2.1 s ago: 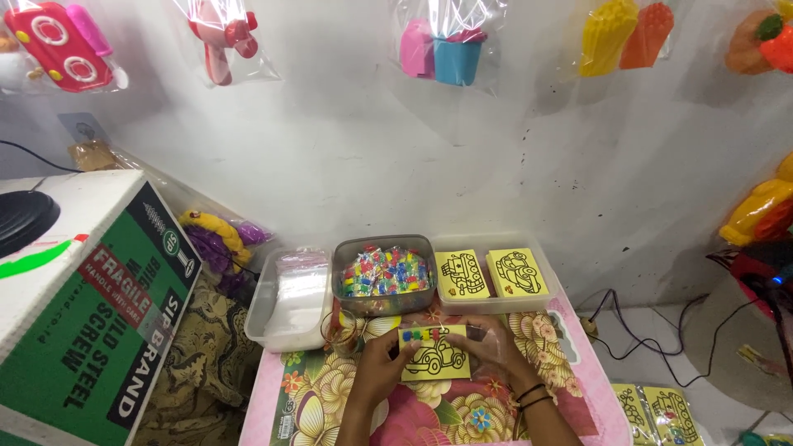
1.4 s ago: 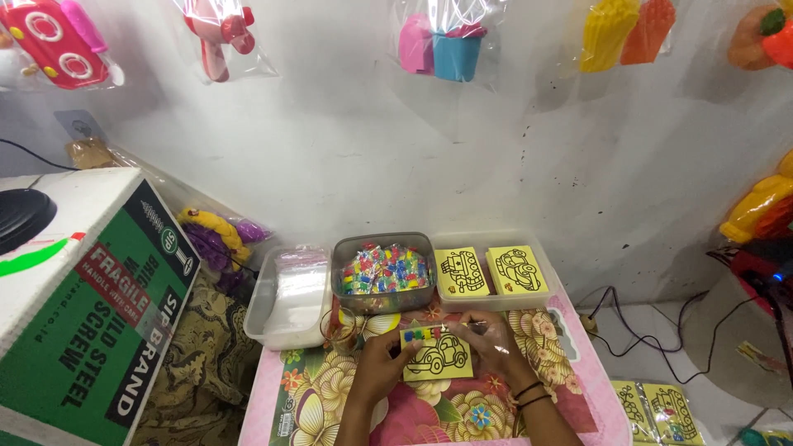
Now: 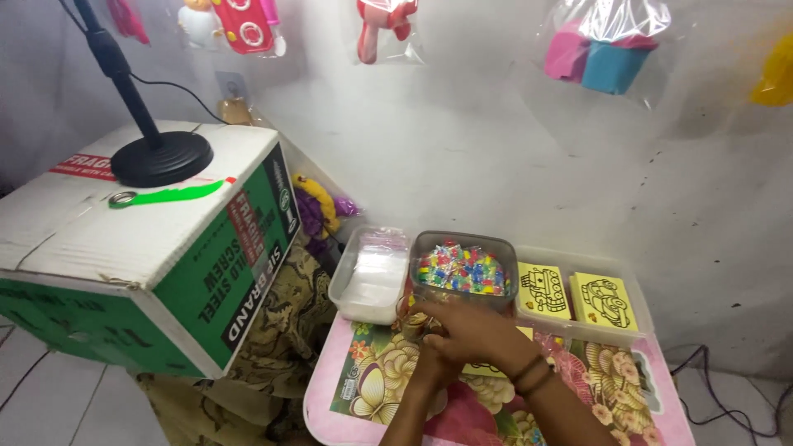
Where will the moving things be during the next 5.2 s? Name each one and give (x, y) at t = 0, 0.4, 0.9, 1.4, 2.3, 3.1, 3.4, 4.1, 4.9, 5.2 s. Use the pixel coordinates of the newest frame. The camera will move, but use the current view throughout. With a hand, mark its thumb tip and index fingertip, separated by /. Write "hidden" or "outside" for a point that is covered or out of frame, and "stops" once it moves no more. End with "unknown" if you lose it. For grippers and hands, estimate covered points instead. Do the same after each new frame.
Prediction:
yellow car coloring card with paint strip in a clear plastic bag: (498, 357) (498, 352) (497, 352) (496, 353) (496, 349) stops
right hand: (438, 340)/(412, 309) (430, 336)/(403, 327) (419, 328)/(412, 326) (453, 294)/(450, 303) (588, 340)/(582, 343) (568, 346)/(569, 353) (569, 346)/(571, 354) (561, 348)/(568, 359) (569, 347)/(570, 343) (572, 348)/(569, 338)

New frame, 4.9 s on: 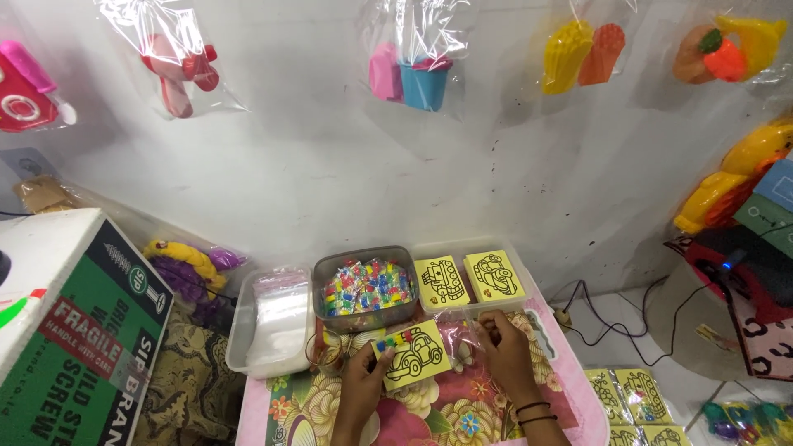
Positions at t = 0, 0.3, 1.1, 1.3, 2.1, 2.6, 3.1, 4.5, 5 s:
yellow car coloring card with paint strip in a clear plastic bag: (414, 354) (414, 354) (412, 354) (412, 355) (414, 355) (414, 355) (416, 358) (431, 365) (436, 368)
left hand: (391, 352)/(395, 357) (391, 352)/(395, 358) (392, 352)/(397, 358) (392, 352)/(397, 356) (393, 352)/(396, 361) (393, 354)/(397, 361) (394, 353)/(399, 357) (406, 358)/(414, 353) (422, 383)/(412, 347)
right hand: (476, 330)/(477, 326) (479, 331)/(475, 321) (478, 335)/(476, 322) (479, 334)/(478, 327) (480, 341)/(475, 328) (483, 333)/(476, 322) (485, 344)/(475, 331) (455, 364)/(458, 363) (456, 373)/(457, 368)

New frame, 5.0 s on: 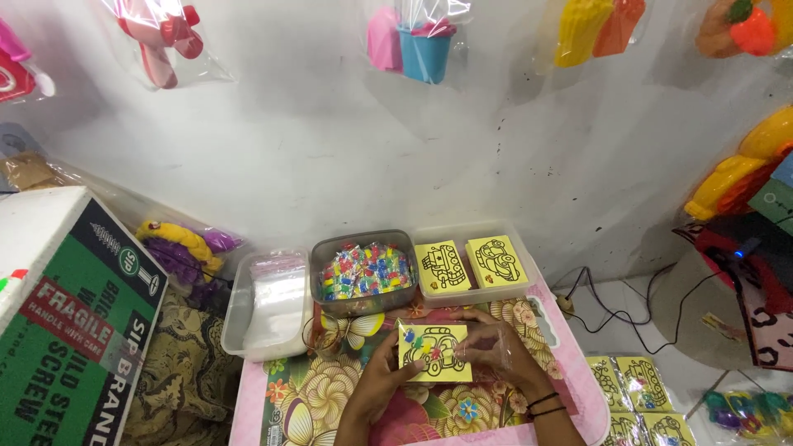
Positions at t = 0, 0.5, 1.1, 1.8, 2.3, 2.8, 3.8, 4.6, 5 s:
yellow car coloring card with paint strip in a clear plastic bag: (435, 353) (435, 353) (430, 352) (428, 348) (427, 347) (427, 348) (429, 350) (428, 348) (423, 340)
left hand: (420, 368)/(411, 332) (422, 367)/(406, 331) (418, 366)/(404, 328) (416, 362)/(405, 327) (417, 360)/(405, 326) (417, 360)/(402, 323) (417, 361)/(408, 326) (415, 360)/(406, 327) (413, 354)/(397, 319)
right hand: (455, 359)/(456, 353) (452, 365)/(460, 358) (454, 358)/(458, 353) (460, 353)/(457, 347) (452, 357)/(449, 355) (449, 366)/(443, 359) (455, 355)/(452, 351) (462, 339)/(445, 343) (475, 323)/(472, 332)

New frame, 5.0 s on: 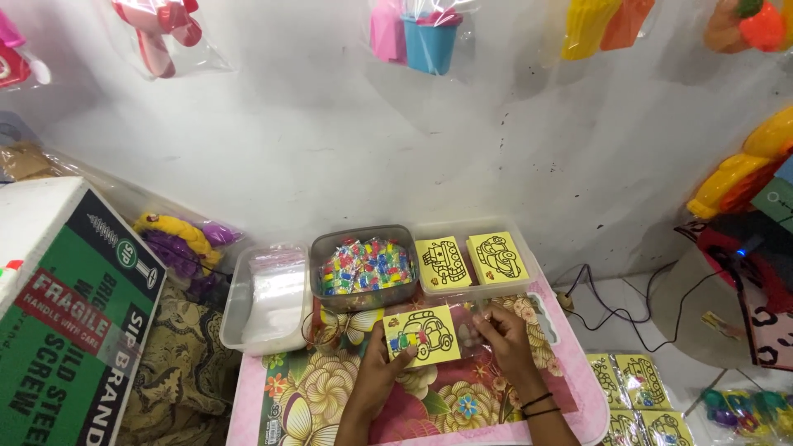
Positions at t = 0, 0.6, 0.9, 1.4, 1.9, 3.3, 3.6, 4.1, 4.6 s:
yellow car coloring card with paint strip in a clear plastic bag: (423, 337) (421, 337) (423, 336) (443, 345) (442, 358) stops
left hand: (413, 351)/(396, 316) (412, 352)/(399, 318) (417, 356)/(402, 320) (408, 340)/(414, 327) (416, 353)/(405, 316) (413, 349)/(389, 306) stops
right hand: (476, 321)/(472, 329) (465, 329)/(478, 303) (459, 334)/(449, 312) (461, 333)/(465, 298) (462, 331)/(465, 295) (456, 356)/(451, 303) stops

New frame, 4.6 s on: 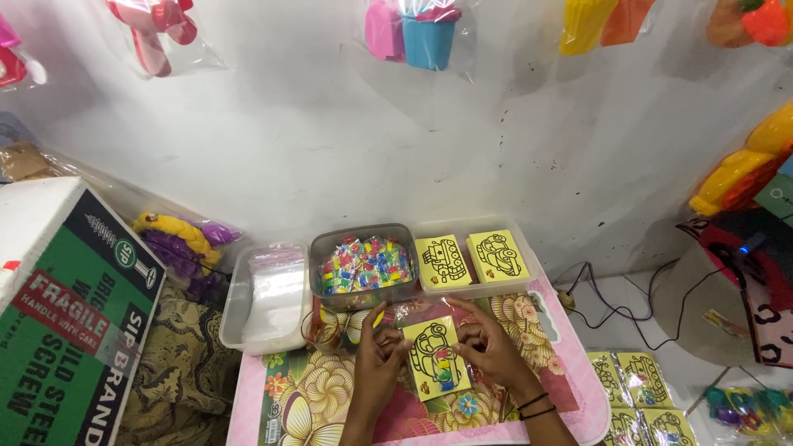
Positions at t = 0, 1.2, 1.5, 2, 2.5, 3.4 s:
yellow car coloring card with paint strip in a clear plastic bag: (437, 358) (437, 359) (435, 363) (436, 353) (435, 354) (610, 367)
left hand: (410, 344)/(384, 304) (401, 336)/(404, 334) (399, 334)/(404, 342) (407, 341)/(414, 336) (405, 336)/(406, 353) (394, 341)/(400, 349)
right hand: (455, 354)/(449, 299) (453, 352)/(450, 323) (454, 345)/(450, 335) (457, 334)/(457, 329) (455, 332)/(453, 327) (640, 352)/(635, 346)

